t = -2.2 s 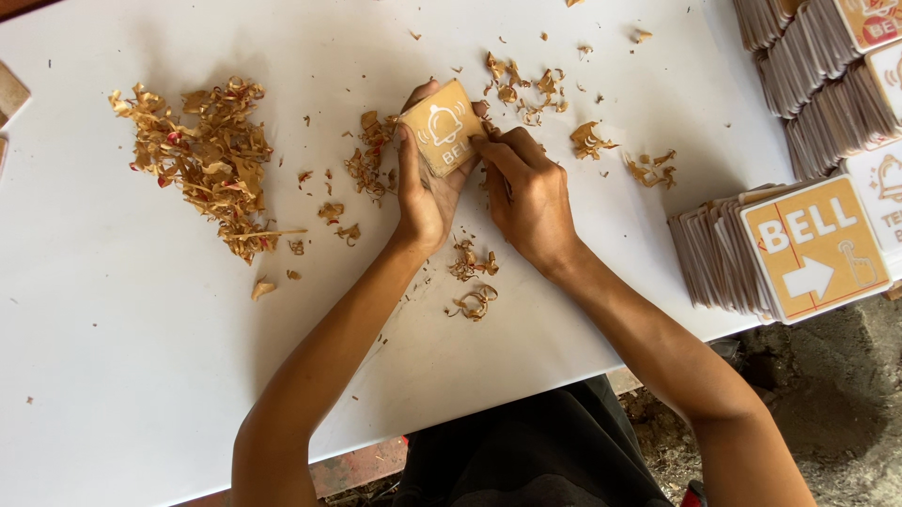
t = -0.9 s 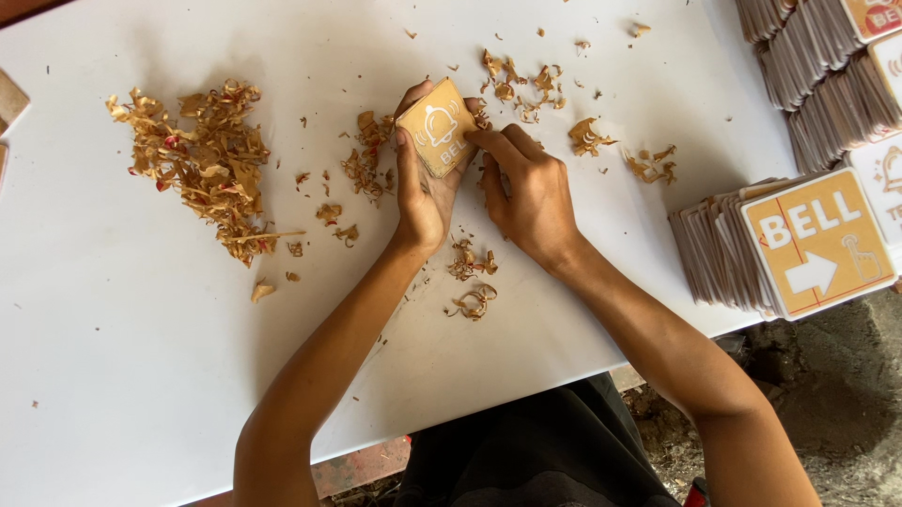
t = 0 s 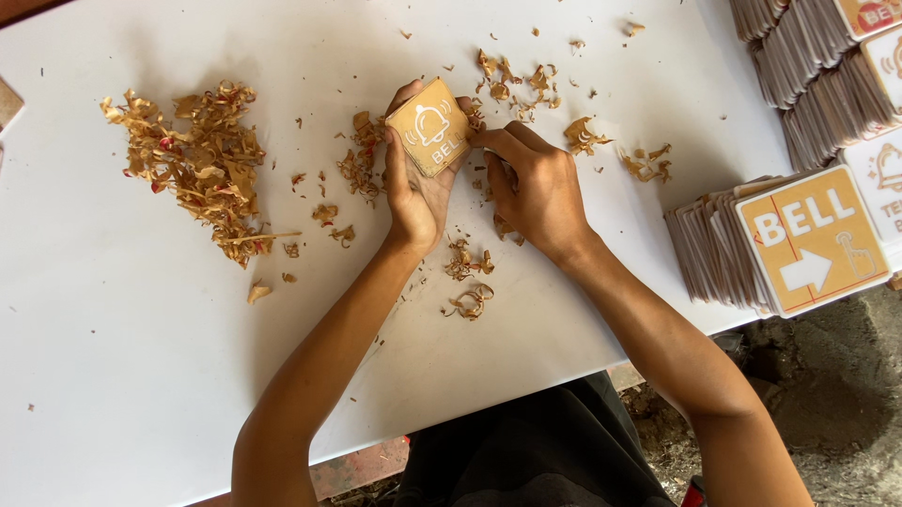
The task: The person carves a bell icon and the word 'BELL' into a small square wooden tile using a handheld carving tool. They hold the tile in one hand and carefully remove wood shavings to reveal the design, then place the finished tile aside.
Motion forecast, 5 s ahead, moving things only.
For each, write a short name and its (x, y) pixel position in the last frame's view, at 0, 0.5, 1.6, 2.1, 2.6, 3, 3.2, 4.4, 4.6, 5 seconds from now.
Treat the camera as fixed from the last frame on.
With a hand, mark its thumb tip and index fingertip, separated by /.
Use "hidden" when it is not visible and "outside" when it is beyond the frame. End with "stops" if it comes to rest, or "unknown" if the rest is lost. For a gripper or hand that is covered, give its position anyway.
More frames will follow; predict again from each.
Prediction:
small square orange BELL tile: (431, 127) (431, 129) (452, 134) (467, 138) (475, 146) (475, 151) (476, 152) (480, 157) (470, 157) (459, 165)
silver metal carving tool: hidden hidden (557, 176) (560, 176) (566, 175) (573, 174) (563, 181) (515, 162) (506, 159) hidden
left hand: (388, 130)/(421, 86) (389, 128)/(423, 88) (415, 129)/(456, 89) (430, 131)/(471, 97) (439, 122)/(489, 108) (442, 130)/(484, 105) (445, 125)/(502, 116) (445, 132)/(497, 133) (436, 128)/(486, 121) (409, 124)/(484, 134)
right hand: (502, 163)/(472, 141) (499, 160)/(471, 143) (476, 173)/(454, 171) (472, 174)/(457, 174) (473, 176)/(464, 178) (476, 180)/(468, 186) (471, 178)/(461, 185) (473, 179)/(459, 180) (493, 169)/(478, 147) (473, 175)/(465, 170)

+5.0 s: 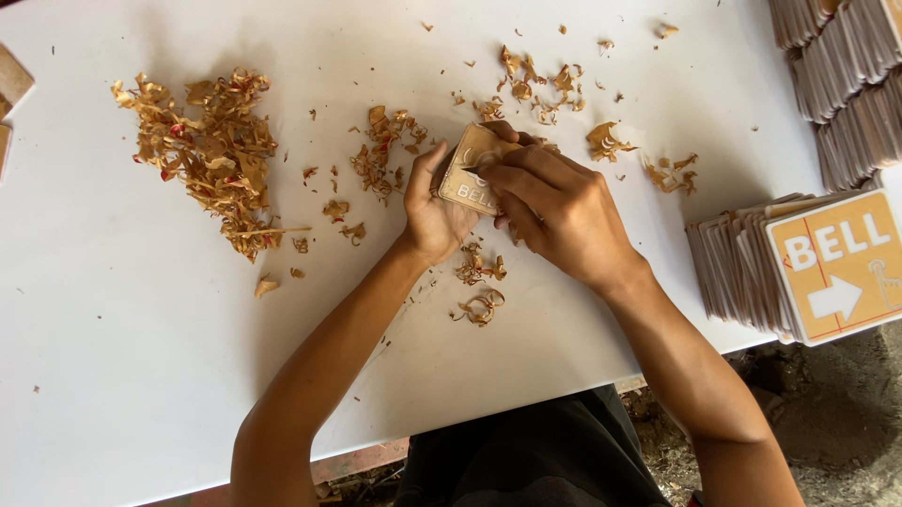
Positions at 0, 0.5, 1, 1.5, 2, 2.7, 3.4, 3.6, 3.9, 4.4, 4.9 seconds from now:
silver metal carving tool: hidden hidden hidden hidden (538, 195) (530, 203) (527, 192) (533, 187) (528, 178) (528, 184) (569, 175)
left hand: (428, 126)/(505, 139) (466, 135)/(516, 141) (472, 142)/(527, 127) (477, 151)/(524, 157) (471, 140)/(524, 141) (478, 143)/(524, 140) (481, 153)/(522, 155) (478, 162)/(520, 153) (472, 163)/(512, 163) (477, 176)/(510, 173) (464, 161)/(513, 147)
right hand: (492, 183)/(484, 178) (497, 179)/(490, 173) (495, 178)/(481, 173) (497, 176)/(480, 166) (506, 169)/(492, 157) (502, 174)/(485, 165) (502, 174)/(484, 154) (509, 167)/(491, 147) (503, 180)/(498, 139) (505, 174)/(485, 156) (543, 146)/(525, 129)

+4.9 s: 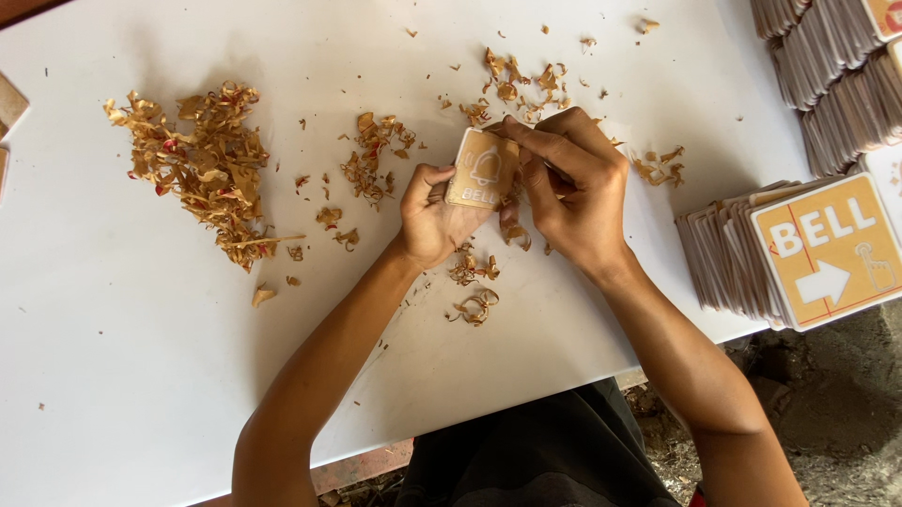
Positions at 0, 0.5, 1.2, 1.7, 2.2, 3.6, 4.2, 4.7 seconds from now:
small square orange BELL tile: (482, 169) (457, 160) (434, 155) (424, 155) (422, 155) (484, 182) stops
left hand: (451, 163)/(499, 147) (411, 156)/(456, 111) (399, 165)/(432, 127) (392, 168)/(417, 131) (391, 173)/(418, 132) (458, 150)/(506, 147) (463, 137)/(509, 134) (465, 142)/(512, 136)
right hand: (526, 145)/(506, 129) (543, 144)/(521, 122) (562, 143)/(544, 123) (564, 199)/(547, 189) (576, 238)/(559, 228) (493, 198)/(481, 197) (486, 198)/(473, 197) (482, 193)/(458, 179)

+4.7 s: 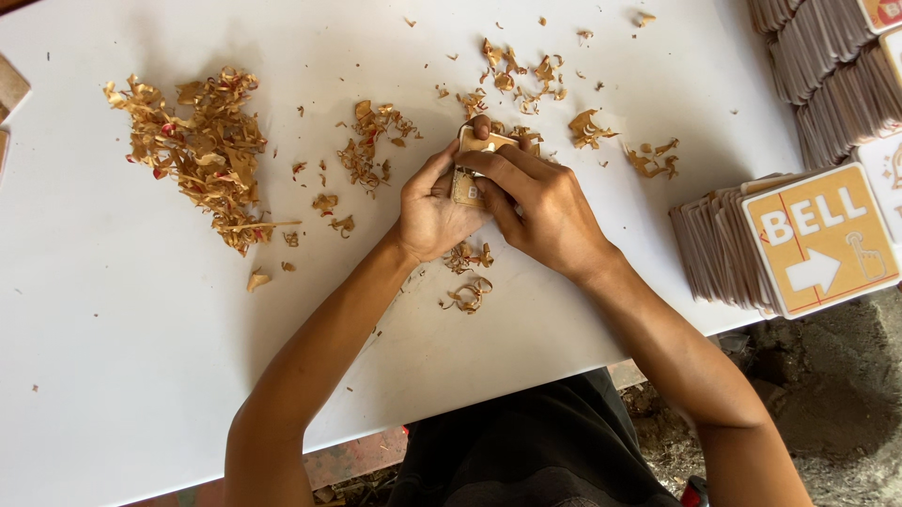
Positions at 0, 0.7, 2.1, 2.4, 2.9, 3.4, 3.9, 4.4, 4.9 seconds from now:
silver metal carving tool: hidden hidden (521, 193) (541, 149) (513, 189) (503, 189) (526, 188) hidden hidden
left hand: (459, 122)/(506, 117) (455, 131)/(502, 125) (454, 138)/(498, 131) (425, 140)/(488, 112) (472, 144)/(522, 138) (480, 157)/(505, 142) (465, 144)/(508, 128) (464, 139)/(494, 118) (467, 131)/(514, 127)
right hand: (476, 175)/(452, 160) (488, 186)/(471, 179) (489, 174)/(469, 166) (521, 154)/(514, 128) (482, 188)/(482, 169) (482, 183)/(481, 175) (517, 199)/(508, 186) (497, 181)/(483, 164) (481, 193)/(471, 199)

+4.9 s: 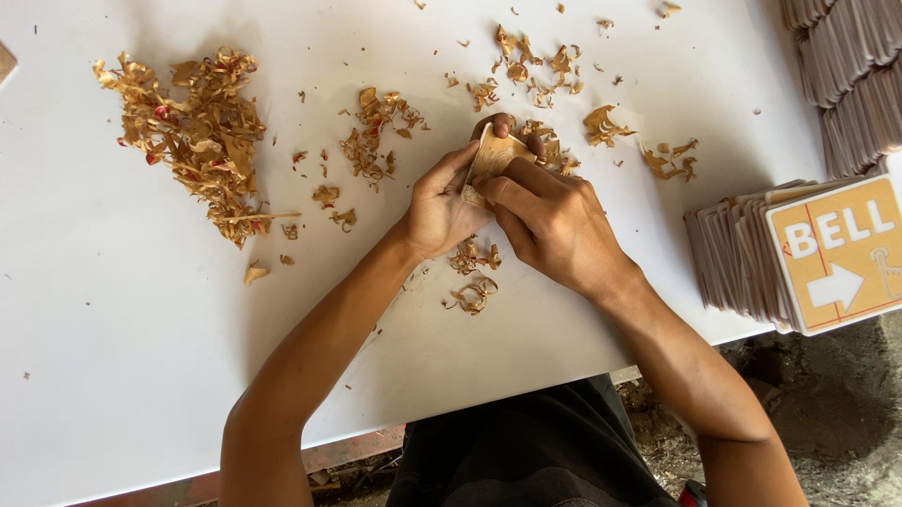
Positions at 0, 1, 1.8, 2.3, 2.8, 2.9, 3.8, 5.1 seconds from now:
small square orange BELL tile: (493, 165) (488, 167) (491, 168) (490, 168) (493, 168) (490, 167) (511, 166) (524, 137)
silver metal carving tool: hidden hidden hidden hidden hidden hidden (589, 191) (613, 121)
left hand: (482, 129)/(532, 127) (476, 127)/(522, 138) (486, 128)/(519, 136) (481, 125)/(523, 137) (485, 131)/(523, 135) (481, 128)/(520, 134) (497, 141)/(538, 159) (499, 160)/(473, 128)
right hand: (493, 194)/(482, 200) (491, 193)/(480, 202) (494, 193)/(483, 204) (491, 195)/(480, 206) (488, 198)/(477, 205) (494, 204)/(480, 206) (484, 189)/(468, 187) (549, 121)/(575, 98)

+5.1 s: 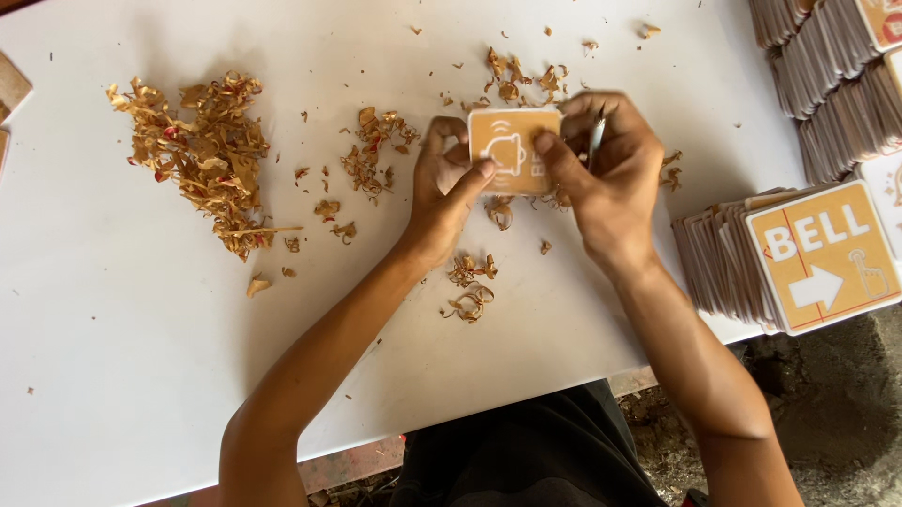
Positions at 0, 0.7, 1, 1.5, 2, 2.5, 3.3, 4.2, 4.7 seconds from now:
small square orange BELL tile: (514, 151) (483, 169) (477, 164) (457, 154) (468, 162) (468, 162) (471, 165) (478, 167) (479, 167)
silver metal carving tool: (596, 135) (574, 145) (568, 150) (557, 158) (575, 145) (550, 161) (664, 109) (609, 117) (615, 119)
left hand: (491, 173)/(467, 144) (486, 153)/(513, 121) (505, 167)/(504, 114) (496, 163)/(472, 106) (508, 175)/(493, 113) (482, 157)/(480, 107) (450, 144)/(493, 119) (440, 143)/(501, 126) (442, 142)/(503, 124)
right hand: (537, 136)/(561, 114) (546, 140)/(579, 39) (544, 182)/(527, 84) (547, 164)/(537, 120) (555, 157)/(552, 128) (526, 161)/(533, 155) (635, 86)/(631, 101) (617, 133)/(632, 42) (586, 148)/(610, 67)

